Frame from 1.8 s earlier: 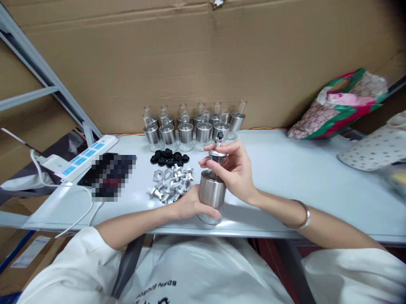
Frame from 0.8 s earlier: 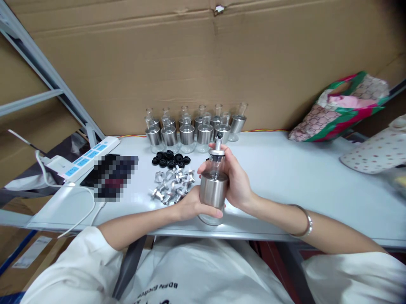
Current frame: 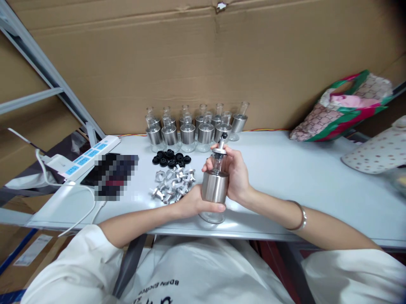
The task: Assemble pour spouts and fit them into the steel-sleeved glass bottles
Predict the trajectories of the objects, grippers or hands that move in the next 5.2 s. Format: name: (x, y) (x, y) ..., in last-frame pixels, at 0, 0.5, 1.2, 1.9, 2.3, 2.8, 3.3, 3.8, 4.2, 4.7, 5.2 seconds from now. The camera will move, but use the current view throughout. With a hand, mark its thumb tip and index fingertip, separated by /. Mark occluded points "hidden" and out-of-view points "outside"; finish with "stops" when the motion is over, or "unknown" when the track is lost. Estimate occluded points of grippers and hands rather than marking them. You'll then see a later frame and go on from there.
steel-sleeved glass bottle with pour spout: (214, 187) (230, 168) (243, 133) stops
silver pour spout body: hidden hidden hidden (190, 174) (190, 174) (193, 174) (203, 165) (206, 182) stops
left hand: (228, 209)/(223, 201) (225, 201)/(221, 185) (221, 188)/(221, 187) (225, 197)/(222, 190) (224, 198)/(221, 190) (225, 196)/(222, 191) (223, 196)/(221, 188) (222, 188)/(221, 196) (222, 189)/(221, 195) (225, 192)/(213, 203) (224, 191)/(211, 208)
right hand: (225, 144)/(214, 149) (244, 128)/(236, 125) (245, 116)/(253, 109) (200, 172)/(196, 177) (197, 174)/(194, 178) (200, 174)/(194, 173) (204, 165)/(196, 164) (208, 185)/(203, 184) (202, 188)/(204, 187) (203, 174)/(216, 185) (208, 166)/(218, 177)

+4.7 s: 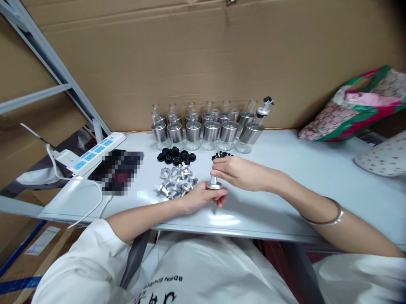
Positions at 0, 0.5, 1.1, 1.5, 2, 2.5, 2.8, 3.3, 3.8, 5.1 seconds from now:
left hand: (231, 191)/(218, 201) (230, 189)/(217, 207) (230, 189)/(223, 204) (222, 178)/(221, 197) (223, 179)/(222, 194) stops
right hand: (209, 172)/(222, 183) (215, 164)/(225, 175) (221, 171)/(219, 176) (222, 170)/(220, 175) (233, 169)/(232, 173) (235, 170)/(228, 173) (237, 170)/(228, 175) (238, 168)/(230, 173) (233, 169)/(231, 174) (224, 172)/(225, 170)

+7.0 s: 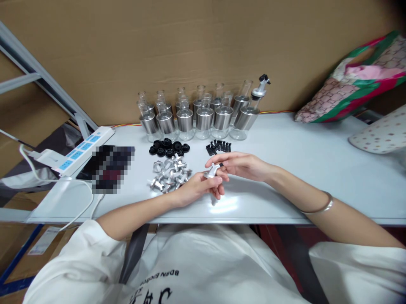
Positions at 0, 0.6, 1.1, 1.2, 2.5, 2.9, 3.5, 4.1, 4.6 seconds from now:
silver pour spout body: (213, 171) (213, 171) (213, 171) (214, 172) (219, 163) (221, 155) (216, 156) (216, 159) (220, 153)
black ribbed stopper: hidden hidden hidden hidden hidden (181, 138) (204, 157) (207, 159) (210, 153)
silver pour spout body: hidden hidden hidden hidden (181, 183) (181, 183) (186, 196) (182, 192) (182, 192)
left hand: (223, 178)/(225, 183) (223, 179)/(227, 186) (222, 178)/(224, 187) (223, 179)/(224, 190) (167, 142)/(169, 139) (182, 139)/(182, 136) (201, 161)/(197, 157) (205, 164)/(203, 155) (211, 224)/(210, 199)
right hand: (221, 167)/(207, 166) (222, 167)/(213, 167) (222, 167)/(209, 168) (221, 170)/(211, 171) (225, 151)/(218, 158) (224, 145)/(222, 149) (220, 156)/(219, 153) (216, 161)/(216, 157) (220, 154)/(221, 151)

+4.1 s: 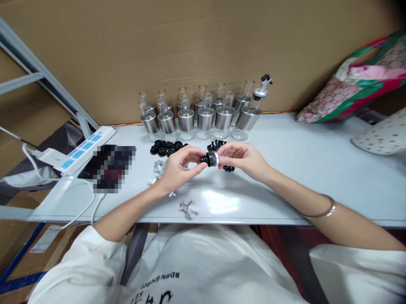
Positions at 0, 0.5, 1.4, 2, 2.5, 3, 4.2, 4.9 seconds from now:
left hand: (207, 164)/(204, 155) (211, 224)/(211, 199) (209, 157)/(209, 146) (207, 161)/(205, 155) (208, 161)/(203, 155) (209, 165)/(204, 158) (211, 168)/(209, 164) (215, 172)/(209, 168)
right hand: (217, 161)/(217, 157) (221, 153)/(223, 151) (221, 154)/(222, 152) (222, 156)/(223, 153) (221, 158)/(222, 154) (219, 161)/(220, 159) (220, 164)/(220, 163) (222, 166)/(223, 167)

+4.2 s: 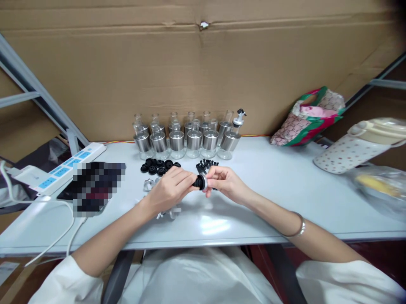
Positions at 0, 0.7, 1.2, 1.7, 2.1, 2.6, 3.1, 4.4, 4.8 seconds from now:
black ribbed stopper: (199, 182) (200, 184) (198, 187) (200, 185) (203, 183) (207, 182) (205, 182) (201, 186) (201, 188)
left hand: (198, 188)/(197, 184) (202, 191)/(198, 187) (202, 194)/(197, 186) (202, 191)/(196, 185) (199, 188)/(199, 183) (196, 186)/(202, 187) (194, 185)/(204, 188) (197, 190)/(205, 180) (197, 194)/(203, 184)
right hand: (206, 183)/(208, 182) (208, 186)/(210, 187) (205, 184)/(205, 181) (203, 190)/(198, 178) (207, 187)/(200, 177) (209, 184)/(201, 178) (207, 185)/(199, 178) (206, 191)/(197, 180) (207, 194)/(198, 184)

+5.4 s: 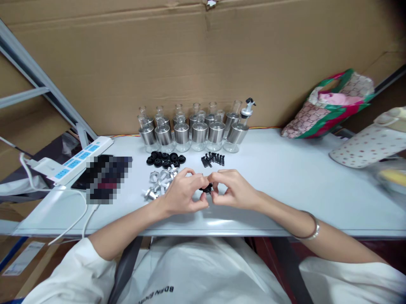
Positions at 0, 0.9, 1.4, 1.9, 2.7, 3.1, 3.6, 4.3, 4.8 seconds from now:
silver pour spout body: (207, 184) (205, 178) (206, 181) (205, 180) (208, 173) stops
left hand: (202, 193)/(205, 192) (201, 187)/(205, 183) (201, 189)/(207, 183) (200, 189)/(209, 179) (206, 185)/(207, 174) (205, 185)/(209, 174) (201, 185)/(209, 174) (205, 189)/(210, 176) (207, 190)/(212, 176)
right hand: (215, 191)/(211, 191) (210, 188)/(209, 179) (211, 188)/(207, 182) (211, 187)/(207, 180) (211, 183)/(211, 176) (208, 183)/(210, 178) (210, 182)/(212, 178) (212, 181)/(213, 180) (213, 181)/(213, 179)

